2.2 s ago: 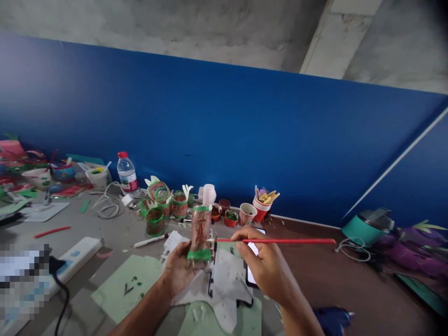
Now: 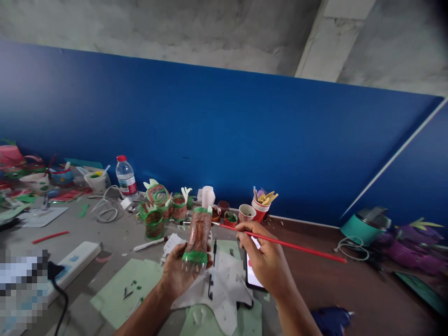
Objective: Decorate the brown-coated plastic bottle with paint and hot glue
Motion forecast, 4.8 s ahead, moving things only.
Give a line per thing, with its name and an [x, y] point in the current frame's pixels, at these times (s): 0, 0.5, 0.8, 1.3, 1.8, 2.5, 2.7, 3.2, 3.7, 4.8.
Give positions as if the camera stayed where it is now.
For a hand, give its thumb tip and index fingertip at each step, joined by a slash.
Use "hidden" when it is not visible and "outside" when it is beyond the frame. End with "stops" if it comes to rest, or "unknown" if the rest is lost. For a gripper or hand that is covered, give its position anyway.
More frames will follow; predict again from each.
brown-coated plastic bottle with green bands: [198, 239] [197, 238] [204, 240] [204, 239] [206, 235] [203, 231] [203, 230] [203, 230] [201, 229] [199, 229]
long red paintbrush: [277, 242] [281, 242] [282, 242] [286, 243] [288, 243] [282, 244] [289, 248] [279, 249] [277, 249] [275, 245]
left hand: [189, 243]/[204, 243] [188, 243]/[202, 243] [194, 246]/[203, 247] [186, 248]/[200, 233] [191, 241]/[201, 237] [189, 236]/[201, 237] [184, 239]/[198, 236] stops

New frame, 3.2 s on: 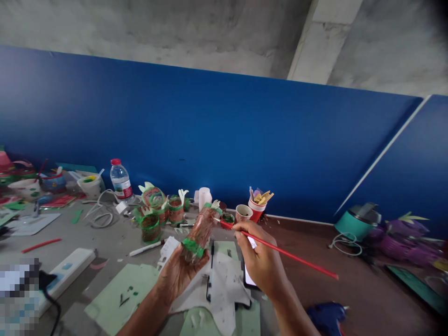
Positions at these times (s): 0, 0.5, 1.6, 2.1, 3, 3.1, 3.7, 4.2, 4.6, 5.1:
long red paintbrush: [274, 248] [273, 248] [270, 244] [274, 241] [284, 241] [273, 242] [276, 240] [286, 241] [275, 239] [277, 238]
right hand: [239, 232]/[233, 233] [238, 234]/[231, 235] [238, 233]/[231, 234] [240, 231]/[233, 232] [245, 230]/[239, 231] [240, 232]/[234, 234] [243, 230]/[237, 231] stops

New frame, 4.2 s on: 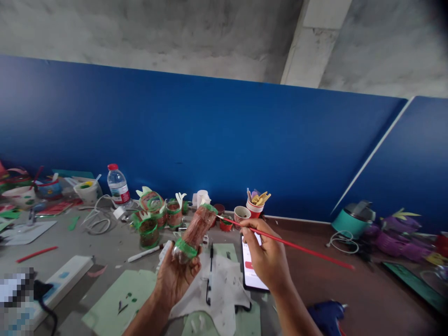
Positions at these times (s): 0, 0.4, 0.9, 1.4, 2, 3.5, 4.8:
long red paintbrush: [282, 241] [272, 240] [274, 238] [275, 224] [275, 228] [255, 224] [232, 215]
left hand: [178, 243]/[195, 243] [178, 242]/[194, 243] [177, 244]/[194, 243] [177, 243]/[191, 242] [177, 242]/[191, 242] [181, 240]/[185, 240] [180, 239]/[189, 246]
right hand: [245, 229]/[238, 230] [240, 231]/[234, 233] [242, 229]/[236, 230] [247, 219]/[244, 221] [245, 222]/[240, 224] [234, 218]/[229, 217] [223, 214]/[218, 215]

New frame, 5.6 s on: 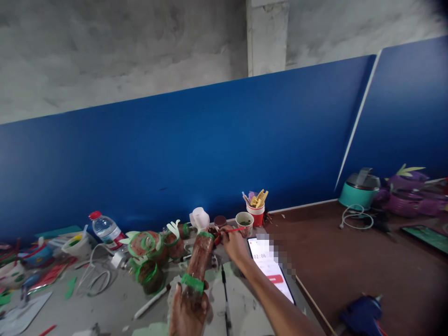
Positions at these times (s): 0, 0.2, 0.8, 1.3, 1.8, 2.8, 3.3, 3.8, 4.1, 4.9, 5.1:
long red paintbrush: [230, 231] [233, 230] [244, 226] [241, 225] [244, 220] [238, 234] stops

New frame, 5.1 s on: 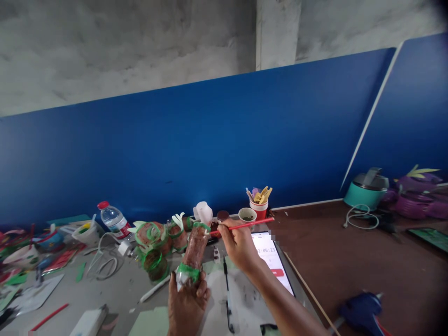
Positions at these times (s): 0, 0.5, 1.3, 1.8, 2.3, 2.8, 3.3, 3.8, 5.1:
long red paintbrush: [239, 227] [245, 226] [238, 225] [249, 221] [251, 220] [249, 218] [250, 217] [246, 219] [247, 221]
right hand: [222, 224]/[221, 236] [223, 223]/[221, 233] [221, 225]/[222, 239] [228, 219]/[224, 229] [230, 216]/[226, 226] [231, 215]/[227, 224] [232, 215]/[228, 226] [230, 217]/[227, 227] [227, 219]/[224, 230]

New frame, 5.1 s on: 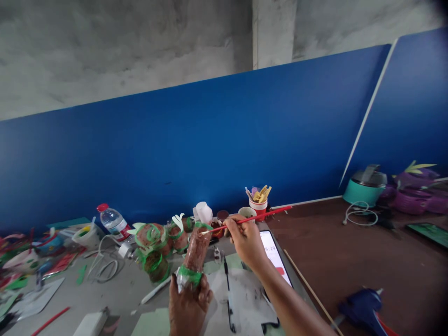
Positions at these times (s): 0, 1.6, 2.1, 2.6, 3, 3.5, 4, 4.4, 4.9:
brown-coated plastic bottle with green bands: [195, 254] [197, 252] [195, 252] [194, 252] [194, 250] [196, 254] [200, 254] [203, 256] [206, 258]
long red paintbrush: [246, 220] hidden [225, 256] stops
left hand: [184, 271]/[199, 274] [186, 270]/[195, 271] [186, 271]/[195, 271] [186, 272]/[195, 270] [185, 269]/[195, 271] [182, 273]/[199, 271] [181, 284]/[203, 280] [188, 286]/[210, 282] [197, 289]/[209, 288]

